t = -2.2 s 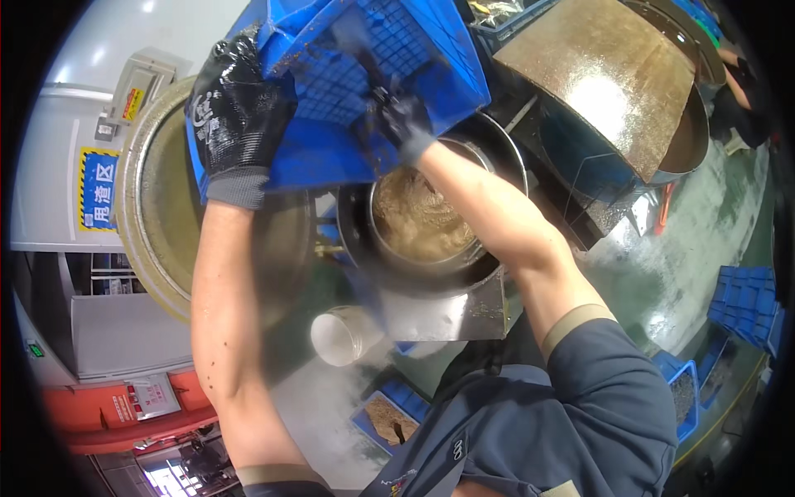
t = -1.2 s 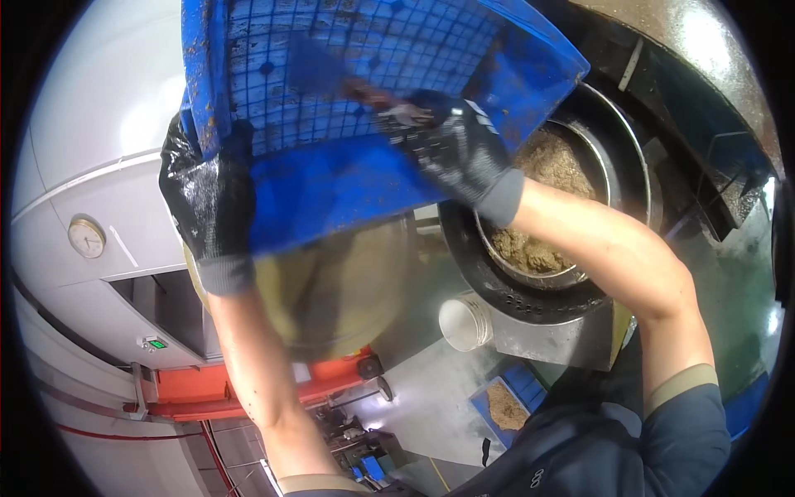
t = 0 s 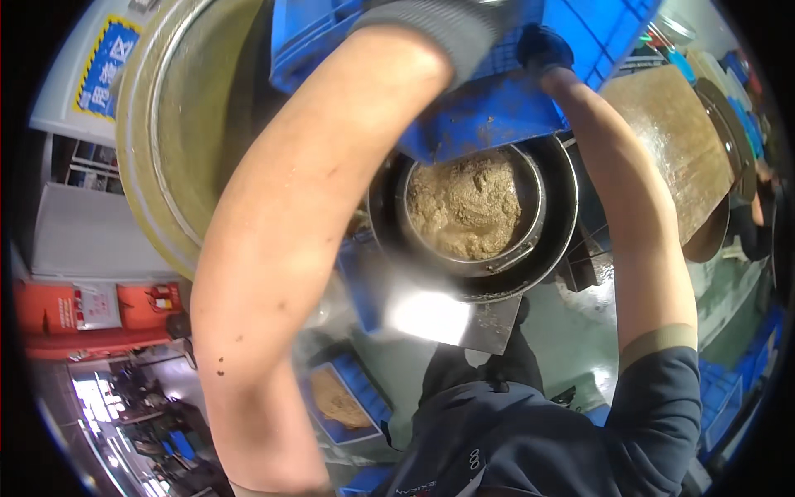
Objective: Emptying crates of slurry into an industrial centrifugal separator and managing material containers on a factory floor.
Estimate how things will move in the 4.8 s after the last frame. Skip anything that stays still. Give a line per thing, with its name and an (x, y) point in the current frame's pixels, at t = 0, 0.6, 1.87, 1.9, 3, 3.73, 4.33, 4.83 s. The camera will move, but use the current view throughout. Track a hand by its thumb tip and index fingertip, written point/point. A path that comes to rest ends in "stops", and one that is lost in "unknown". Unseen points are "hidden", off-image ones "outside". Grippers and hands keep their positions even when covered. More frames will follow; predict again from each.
right hand: (524, 44)/(526, 38) (430, 60)/(435, 44) (461, 111)/(454, 101) (466, 106)/(459, 97) (507, 105)/(498, 94) (482, 151)/(487, 146) (433, 110)/(436, 106) (481, 155)/(476, 149)

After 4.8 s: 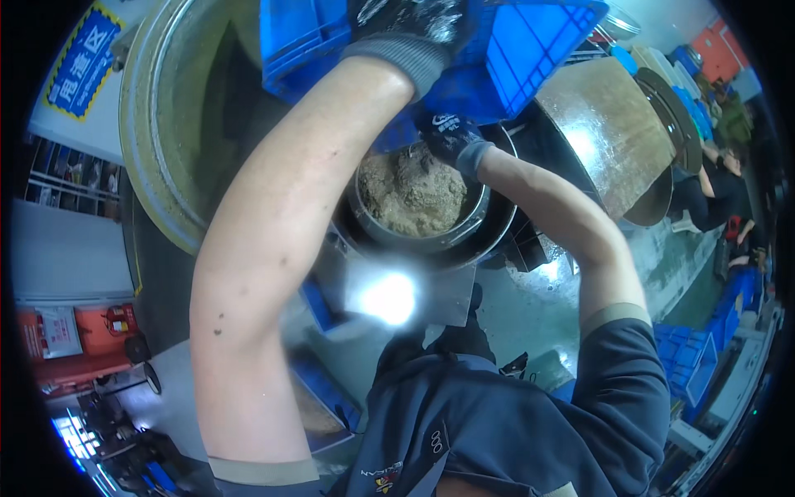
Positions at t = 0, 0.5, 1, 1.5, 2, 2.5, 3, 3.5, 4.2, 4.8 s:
blue plastic crate: (447, 62) (471, 50) (456, 60) (449, 52) (457, 71) (457, 91) (479, 87) (462, 99) (429, 52) (438, 74)
metal hand scraper: hidden hidden hidden (485, 138) (499, 138) (515, 130) (506, 178) (502, 196) (452, 238) (566, 238)
left hand: outside outside outside outside outside outside (519, 9)/(511, 7) (632, 50)/(622, 42) (516, 7)/outside (447, 6)/outside
right hand: (436, 136)/(430, 132) (411, 151)/(401, 144) (522, 110)/(530, 106) (505, 144)/(506, 138) (511, 142)/(511, 131) (532, 140)/(525, 133) (516, 176)/(519, 172) (519, 204)/(526, 199) (481, 262)/(478, 244) (597, 264)/(591, 249)

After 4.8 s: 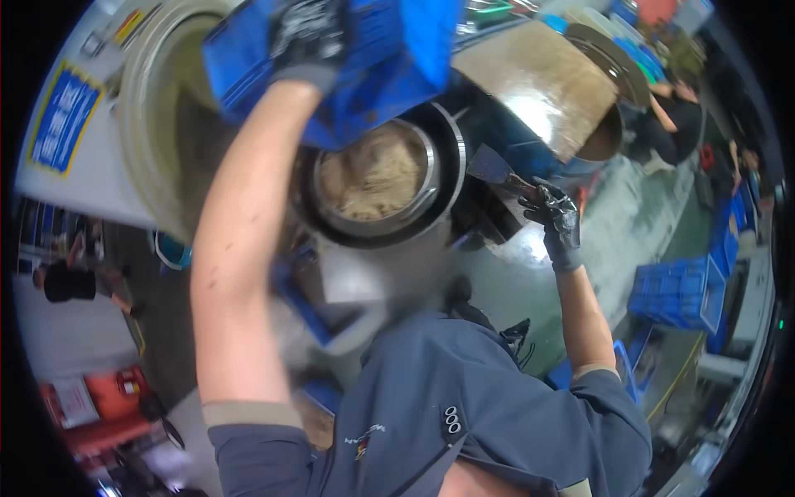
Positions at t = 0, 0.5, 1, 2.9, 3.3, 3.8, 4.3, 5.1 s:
blue plastic crate: (348, 62) (391, 45) (404, 45) (433, 220) (588, 280) (580, 442) (545, 290) (414, 205)
metal hand scraper: (509, 179) (540, 195) (555, 199) hidden hidden hidden hidden hidden
left hand: (342, 11)/outside (330, 16)/outside (343, 27)/outside (385, 337)/(377, 320) (465, 402)/(442, 398) (518, 406)/(515, 396) (439, 372)/(439, 350) (363, 303)/(370, 286)
right hand: (546, 193)/(537, 182) (560, 176)/(550, 188) (556, 202)/(556, 194) (523, 223)/(503, 219) (679, 308)/(681, 303) (686, 431)/(705, 415) (609, 329)/(596, 316) (525, 264)/(506, 244)

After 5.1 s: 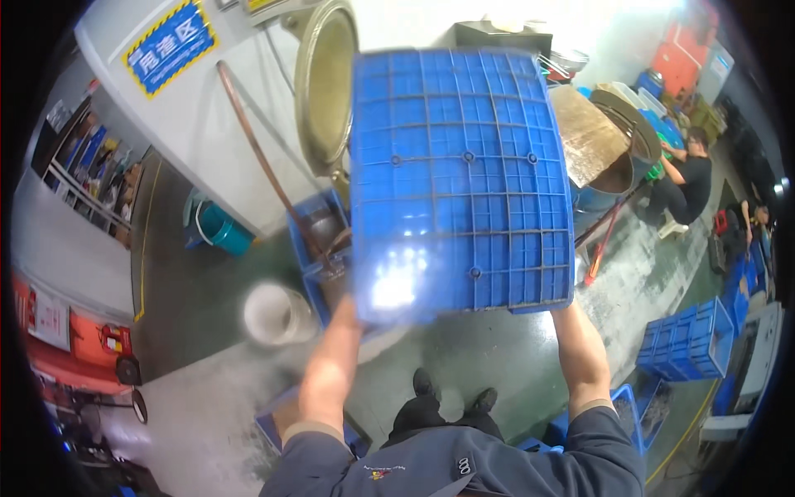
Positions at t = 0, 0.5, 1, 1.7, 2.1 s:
blue plastic crate: (460, 186) (527, 260) (654, 349) (719, 341) (741, 334)
left hand: (402, 270)/(409, 260) (435, 302)/(447, 301) (609, 281)/(602, 290) (693, 313)/(692, 310) (727, 319)/(726, 319)
right hand: (543, 238)/(527, 227) (598, 305)/(584, 312) (671, 374)/(681, 368) (620, 470)/(620, 475) (514, 432)/(512, 427)

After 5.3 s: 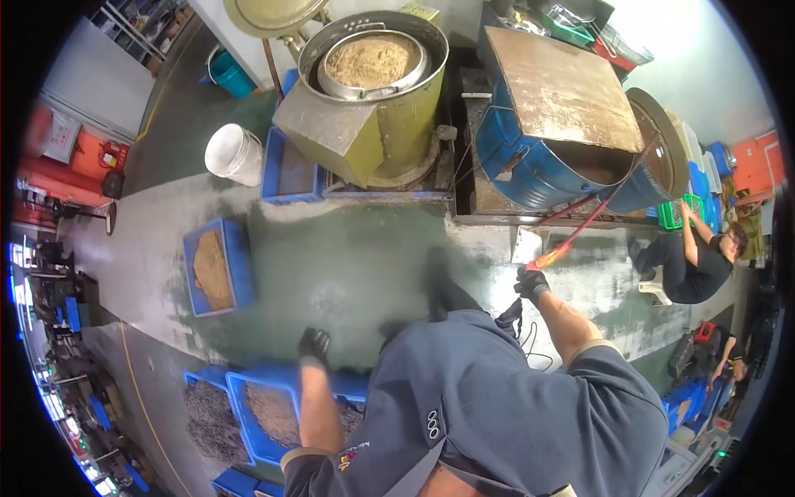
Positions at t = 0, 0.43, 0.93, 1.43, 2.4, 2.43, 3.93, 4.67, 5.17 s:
metal hand scraper: hidden hidden (488, 189) (474, 151) (397, 58) (396, 58) (369, 50) (408, 43) (377, 63)
left hand: (328, 352)/(329, 338) (320, 303)/(329, 297) (325, 328)/(334, 325) (295, 277)/(300, 270) (315, 83)/(302, 83) (314, 83)/(301, 83) (303, 79)/(296, 79) stops
right hand: (516, 277)/(515, 276) (504, 189)/(512, 194) (503, 176)/(503, 187) (505, 154)/(499, 157) (401, 59)/(401, 60) (398, 58)/(398, 60) (368, 49)/(379, 55) (412, 45)/(417, 47) (375, 69)/(375, 72)

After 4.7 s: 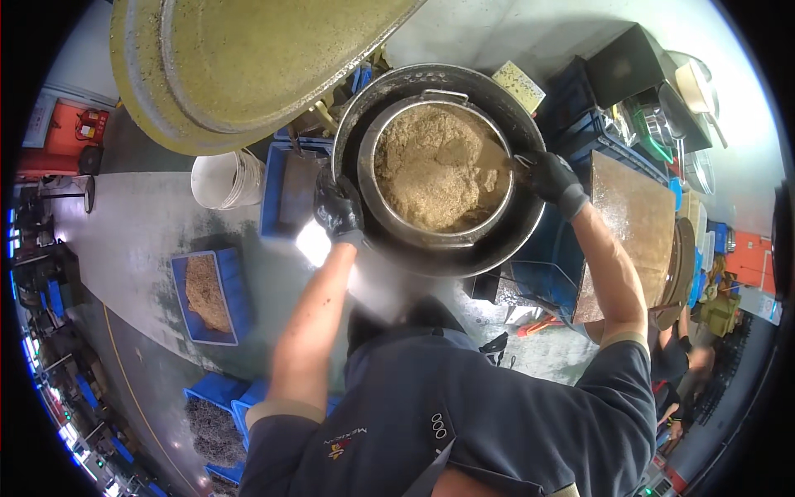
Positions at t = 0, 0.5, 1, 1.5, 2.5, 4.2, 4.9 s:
metal hand scraper: (507, 163) (456, 177) (470, 132) (483, 142) (424, 173) (461, 148) (430, 182)
right hand: (512, 175)/(515, 171) (452, 190)/(448, 187) (471, 145)/(474, 138) (487, 148)/(494, 148) (443, 174)/(431, 167) (463, 152)/(467, 147) (435, 184)/(439, 181)

